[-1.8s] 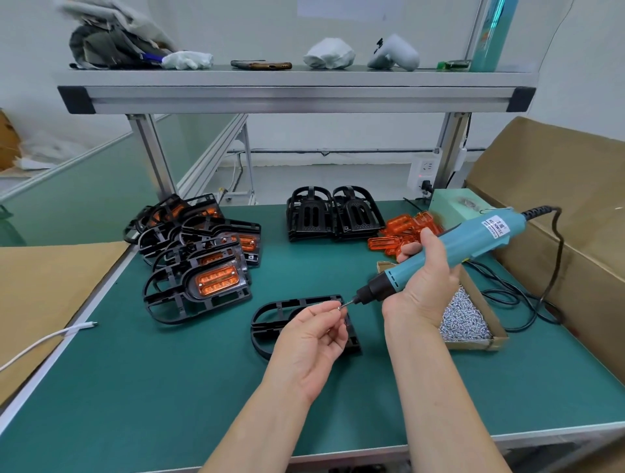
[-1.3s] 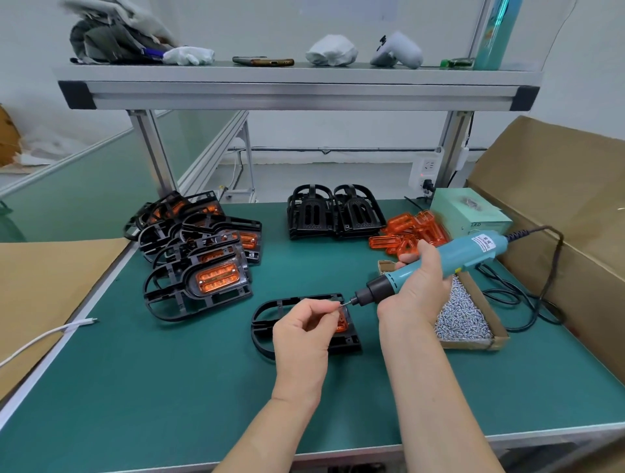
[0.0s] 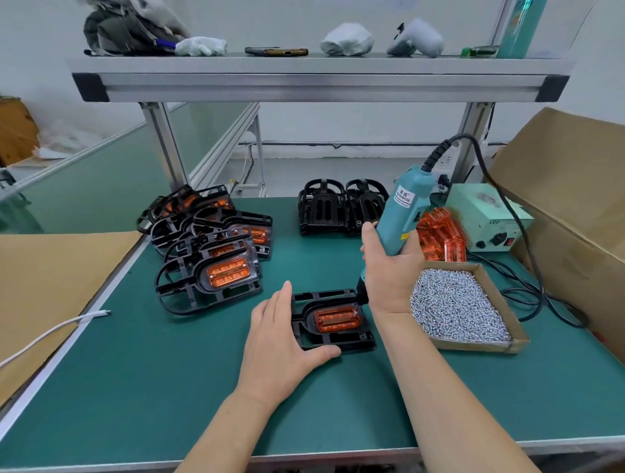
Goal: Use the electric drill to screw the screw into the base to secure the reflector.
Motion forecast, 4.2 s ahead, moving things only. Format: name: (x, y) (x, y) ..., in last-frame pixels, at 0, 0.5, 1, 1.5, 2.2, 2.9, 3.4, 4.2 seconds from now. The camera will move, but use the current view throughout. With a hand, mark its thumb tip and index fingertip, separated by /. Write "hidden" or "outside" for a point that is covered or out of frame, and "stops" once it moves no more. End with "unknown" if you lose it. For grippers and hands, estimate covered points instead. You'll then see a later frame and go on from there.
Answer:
teal electric screwdriver: (396, 224) (371, 224) (404, 215) (484, 279) (478, 283) (478, 271) (468, 248) (444, 234)
small silver screw: hidden hidden hidden hidden hidden (371, 291) (352, 298) (334, 297)
left hand: (339, 346)/(286, 278) (340, 346)/(282, 276) (340, 346)/(282, 276) (361, 299)/(361, 289) (416, 298)/(422, 305) (369, 295)/(379, 291) (353, 307)/(343, 297) (333, 309)/(329, 298)
right hand: (365, 220)/(376, 227) (344, 229)/(356, 239) (368, 216)/(377, 217) (494, 253)/(475, 258) (487, 256)/(471, 262) (479, 242)/(466, 249) (447, 215)/(445, 224) (419, 206)/(425, 216)

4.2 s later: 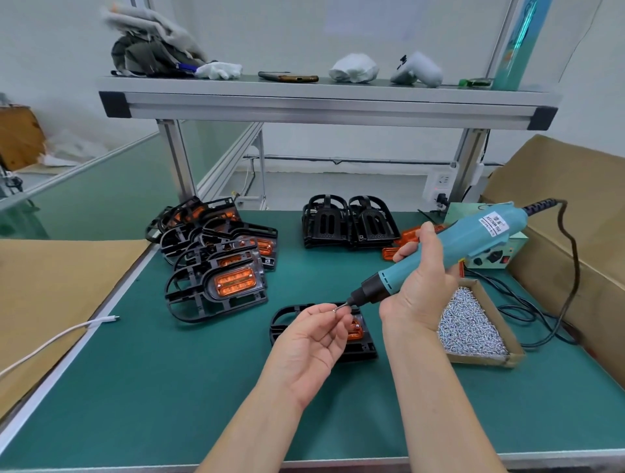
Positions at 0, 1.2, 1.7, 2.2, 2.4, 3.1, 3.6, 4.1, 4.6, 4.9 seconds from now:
teal electric screwdriver: (444, 250) (428, 258) (348, 230) (326, 236) (319, 240) (333, 244) (341, 259) (353, 257) (463, 287) (458, 295)
black pedal base with orange reflector: (322, 333) (322, 333) (315, 334) (310, 334) (311, 334) (312, 334) (319, 337) (325, 341) (260, 307) (234, 304)
small silver screw: (339, 307) (327, 302) (324, 318) hidden hidden hidden hidden hidden hidden hidden
left hand: (339, 319)/(334, 309) (319, 318)/(303, 278) (332, 362)/(279, 286) (333, 360)/(276, 286) (333, 360)/(276, 285) (333, 359)/(280, 285) (338, 368)/(294, 297) (339, 373)/(304, 308) (271, 343)/(224, 283) (241, 338)/(198, 282)
right hand: (421, 224)/(427, 233) (408, 233)/(412, 240) (323, 224)/(331, 234) (301, 239)/(310, 247) (294, 244)/(303, 250) (303, 249)/(310, 256) (306, 267)/(315, 272) (313, 274)/(319, 275) (466, 267)/(458, 273) (449, 276)/(453, 284)

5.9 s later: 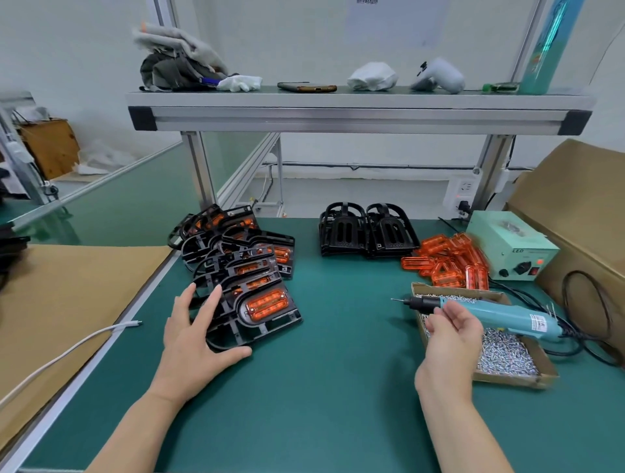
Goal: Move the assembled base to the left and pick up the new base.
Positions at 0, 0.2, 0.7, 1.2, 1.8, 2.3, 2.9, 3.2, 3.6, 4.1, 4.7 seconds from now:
black pedal base with orange reflector: (248, 314) (251, 316) (247, 313) (214, 309) (216, 314) (211, 318) stops
black pedal base: (344, 225) (344, 225) (344, 225) (344, 225) (344, 225) (341, 224) (343, 233) (344, 240) (354, 251) (348, 246) (323, 333)
black pedal base: hidden hidden hidden hidden hidden hidden hidden hidden (328, 258) (343, 262) (343, 262)
left hand: (253, 349)/(220, 285) (253, 349)/(218, 282) (241, 343)/(221, 295) (205, 331)/(189, 292) (226, 316)/(200, 289) (303, 334)/(302, 332) (303, 332)/(303, 330) (303, 333)/(302, 331) (303, 334)/(303, 331) (313, 338)/(291, 290) (325, 352)/(307, 290)
right hand: (431, 318)/(448, 301) (429, 318)/(445, 300) (283, 325)/(287, 284) (253, 327)/(254, 288) (279, 321)/(279, 285) (334, 258)/(336, 234) (352, 261)/(343, 237) (355, 263)/(342, 245) (356, 270)/(347, 254) (369, 249)/(370, 243) (352, 330)/(362, 317)

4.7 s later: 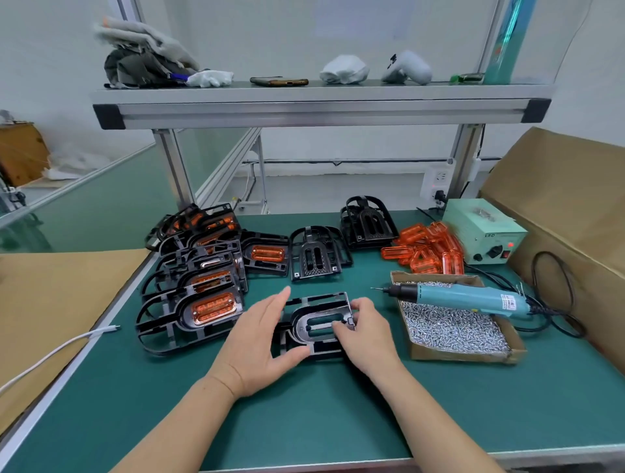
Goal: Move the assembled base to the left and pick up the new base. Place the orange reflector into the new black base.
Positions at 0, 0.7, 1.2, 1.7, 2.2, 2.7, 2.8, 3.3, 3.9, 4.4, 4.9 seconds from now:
black pedal base: (305, 325) (309, 333) (310, 330) (309, 331) (310, 331) (309, 331) (309, 332) (310, 337) (319, 345) stops
orange reflector: hidden hidden hidden (441, 239) (389, 236) (345, 270) (341, 280) (334, 310) stops
left hand: (307, 343)/(287, 284) (309, 351)/(292, 290) (311, 353)/(292, 287) (310, 352)/(290, 287) (310, 350)/(291, 288) (309, 349)/(291, 289) (309, 350)/(291, 289) (308, 348)/(295, 290) (321, 309)/(320, 321) (319, 312)/(312, 325) (335, 328)/(321, 296)
right hand: (334, 321)/(344, 307) (440, 254)/(462, 245) (450, 266)/(470, 251) (443, 248)/(439, 239) (394, 243)/(392, 234) (351, 277)/(346, 269) (346, 287)/(342, 280) (338, 316)/(333, 309) (337, 316)/(337, 309) (342, 304)/(341, 294) (350, 314)/(350, 310)

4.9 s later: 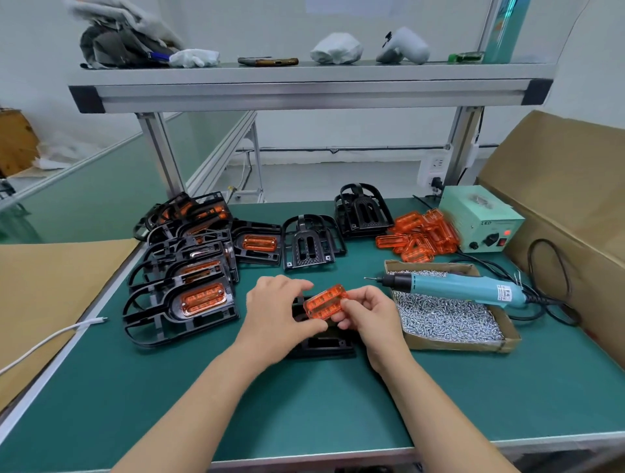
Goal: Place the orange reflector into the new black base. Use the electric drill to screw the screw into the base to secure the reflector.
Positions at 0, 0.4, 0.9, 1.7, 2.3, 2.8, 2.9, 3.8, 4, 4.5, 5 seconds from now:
teal electric screwdriver: (454, 288) (454, 288) (454, 288) (454, 288) (454, 288) (470, 272) (478, 256) (480, 231) (485, 228) (449, 229) (441, 232)
black pedal base: (311, 338) (311, 338) (311, 338) (306, 330) (303, 328) (296, 328) stops
orange reflector: (325, 302) (324, 302) (319, 317) (323, 323) (326, 323) stops
small silver screw: hidden hidden hidden hidden hidden hidden hidden hidden (384, 297) (355, 297) (350, 299)
left hand: (327, 319)/(313, 286) (321, 311)/(315, 294) (318, 322)/(314, 295) (314, 317)/(318, 317) (311, 315)/(318, 318) (393, 308)/(394, 306) (415, 311)/(415, 301) (418, 303)/(423, 304) (386, 304)/(385, 298) (356, 305)/(354, 296) (352, 306)/(349, 298)
right hand: (343, 304)/(343, 300) (345, 300)/(348, 298) (345, 312)/(333, 306) (342, 317)/(336, 317) (427, 294)/(430, 291) (448, 252)/(443, 268) (462, 234)/(448, 254) (472, 206)/(463, 217) (463, 206)/(455, 212) (422, 212)/(424, 216) (419, 214)/(423, 217)

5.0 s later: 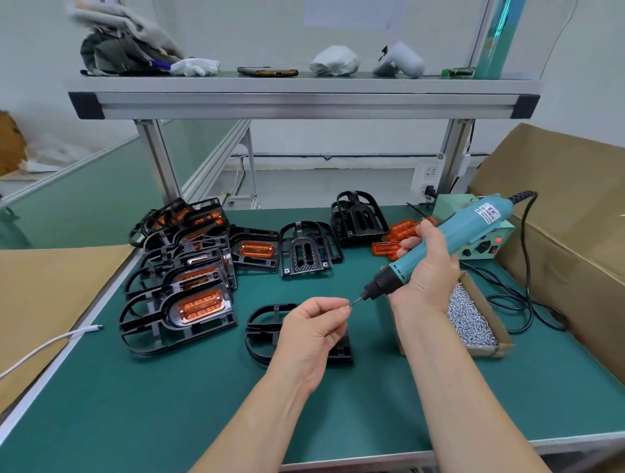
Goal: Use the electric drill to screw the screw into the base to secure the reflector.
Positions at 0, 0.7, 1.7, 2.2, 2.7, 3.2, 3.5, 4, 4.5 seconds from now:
teal electric screwdriver: (441, 242) (444, 247) (395, 233) (366, 234) (346, 241) (342, 248) (348, 250) (395, 193) (504, 216)
orange reflector: (333, 327) (333, 327) (326, 333) (327, 332) (327, 333) (327, 332) (328, 333) (327, 332) (318, 333)
small silver screw: (350, 305) (349, 307) (344, 320) hidden hidden hidden hidden hidden hidden
left hand: (351, 313)/(349, 305) (348, 313)/(348, 307) (349, 352)/(319, 338) (349, 354)/(315, 341) (348, 353)/(315, 342) (349, 354)/(313, 343) (351, 355)/(316, 342) (357, 350)/(319, 342) (420, 322)/(421, 328)
right hand: (416, 222)/(419, 225) (417, 230)/(421, 232) (367, 229)/(376, 235) (339, 235)/(349, 245) (318, 245)/(330, 252) (311, 252)/(319, 254) (316, 265)/(320, 267) (349, 197)/(358, 199) (475, 197)/(488, 206)

